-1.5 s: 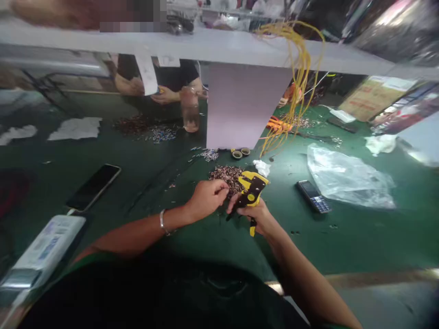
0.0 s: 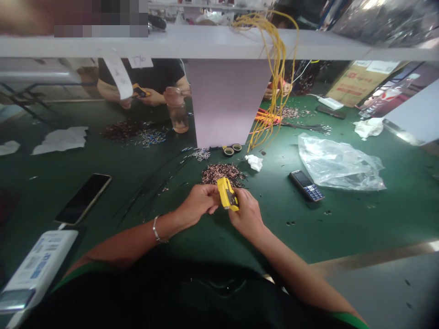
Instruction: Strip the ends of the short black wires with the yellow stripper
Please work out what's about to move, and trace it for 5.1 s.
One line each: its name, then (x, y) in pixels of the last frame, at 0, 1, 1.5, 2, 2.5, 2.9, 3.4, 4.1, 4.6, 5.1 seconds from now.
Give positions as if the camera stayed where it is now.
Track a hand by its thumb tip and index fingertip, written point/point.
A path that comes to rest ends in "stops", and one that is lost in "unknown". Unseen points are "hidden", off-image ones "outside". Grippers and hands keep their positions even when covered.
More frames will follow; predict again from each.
yellow and black wire stripper: (228, 195) (230, 193) (226, 195) (224, 195) (225, 195) (225, 193) (224, 191) (223, 188) (225, 185) (230, 181)
left hand: (231, 197)/(222, 203) (226, 196)/(226, 199) (227, 197)/(222, 201) (225, 196)/(221, 201) (225, 197)/(223, 202) (224, 196)/(223, 200) (224, 194)/(222, 197) (216, 195)/(224, 195) (214, 189)/(220, 190) (210, 180)/(210, 178)
right hand: (232, 205)/(228, 193) (226, 210)/(223, 199) (225, 215)/(222, 195) (224, 213)/(221, 194) (226, 211)/(222, 195) (225, 208)/(221, 197) (224, 206)/(222, 200) (222, 202)/(223, 200) (222, 198)/(221, 196) (226, 198)/(222, 188)

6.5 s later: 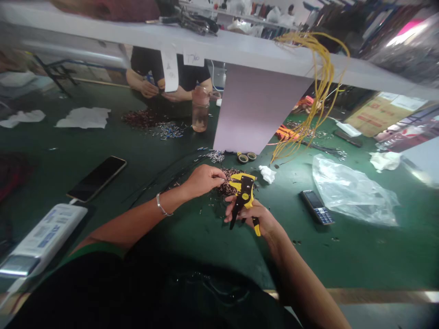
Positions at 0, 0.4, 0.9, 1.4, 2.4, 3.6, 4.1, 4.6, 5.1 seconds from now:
yellow and black wire stripper: (245, 194) (243, 195) (242, 196) (244, 198) (245, 198) (261, 205) (251, 214) (244, 223) (243, 217)
left hand: (222, 180)/(225, 182) (224, 182)/(225, 185) (222, 184)/(226, 185) (222, 184)/(227, 185) (222, 178)/(221, 181) (223, 181)/(222, 184) (224, 181)/(219, 185) (228, 179)/(216, 184) (228, 178)/(216, 182)
right hand: (243, 217)/(229, 201) (241, 220)/(227, 204) (238, 221)/(227, 207) (237, 220)/(230, 210) (233, 214)/(234, 209) (249, 226)/(247, 219) (243, 235)/(240, 229) (235, 243)/(235, 239) (238, 241)/(235, 233)

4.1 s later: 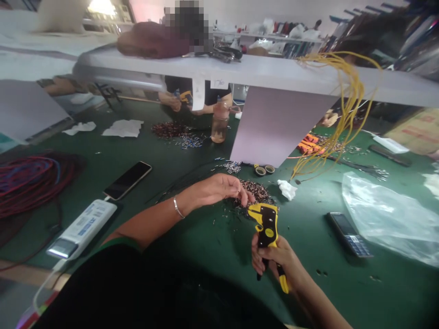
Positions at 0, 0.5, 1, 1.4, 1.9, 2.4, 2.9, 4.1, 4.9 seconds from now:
yellow and black wire stripper: (268, 230) (260, 239) (259, 232) (288, 242) (268, 214) (257, 194) (260, 195) (269, 209) (274, 211)
left hand: (241, 192)/(235, 196) (245, 190)/(232, 194) (245, 189)/(232, 192) (231, 174)/(222, 175) (232, 170)/(224, 176) (241, 178)/(233, 186) (242, 178)/(234, 185) (231, 194)/(236, 194) (248, 223)/(252, 227)
right hand: (258, 252)/(255, 245) (249, 259)/(249, 254) (251, 257)/(250, 248) (265, 258)/(265, 249) (256, 237)/(253, 226) (243, 204)/(242, 199) (243, 213)/(244, 204) (252, 222)/(254, 217) (258, 224)/(257, 220)

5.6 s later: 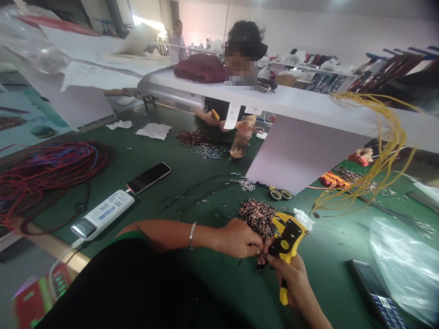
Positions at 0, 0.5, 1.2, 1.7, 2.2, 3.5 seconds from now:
yellow and black wire stripper: (286, 243) (287, 246) (287, 256) (281, 257) (281, 258) (273, 254)
left hand: (255, 250)/(258, 255) (253, 247)/(254, 253) (259, 218)/(260, 224) (259, 220)/(258, 226) (259, 224)/(261, 230) (255, 223)/(257, 229)
right hand: (266, 253)/(268, 250) (268, 255)/(268, 249) (271, 286)/(265, 265) (265, 285)/(260, 267) (264, 282)/(260, 269) (254, 266)/(258, 265)

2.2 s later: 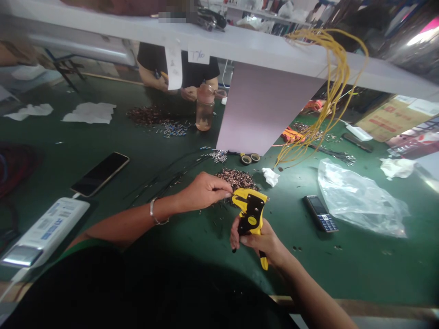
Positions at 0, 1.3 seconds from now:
right hand: (239, 241)/(236, 231) (232, 230)/(236, 228)

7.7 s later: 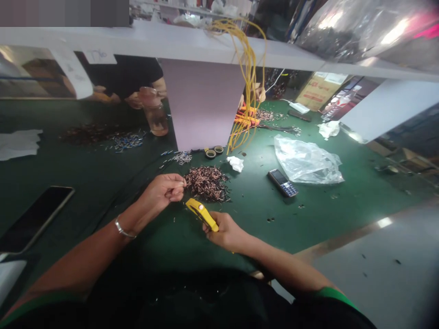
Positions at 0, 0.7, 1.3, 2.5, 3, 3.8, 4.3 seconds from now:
yellow and black wire stripper: (204, 216) (209, 208) (212, 204) (199, 206) (206, 203) (211, 217) (211, 218)
left hand: (186, 186)/(185, 185) (183, 182)/(183, 180) (181, 173)/(183, 173) unknown
right hand: (210, 232)/(206, 226) (213, 232)/(208, 224) (214, 228)/(211, 220) (204, 229)/(204, 222) (208, 228)/(207, 219) (209, 240)/(208, 232) (208, 243)/(208, 235)

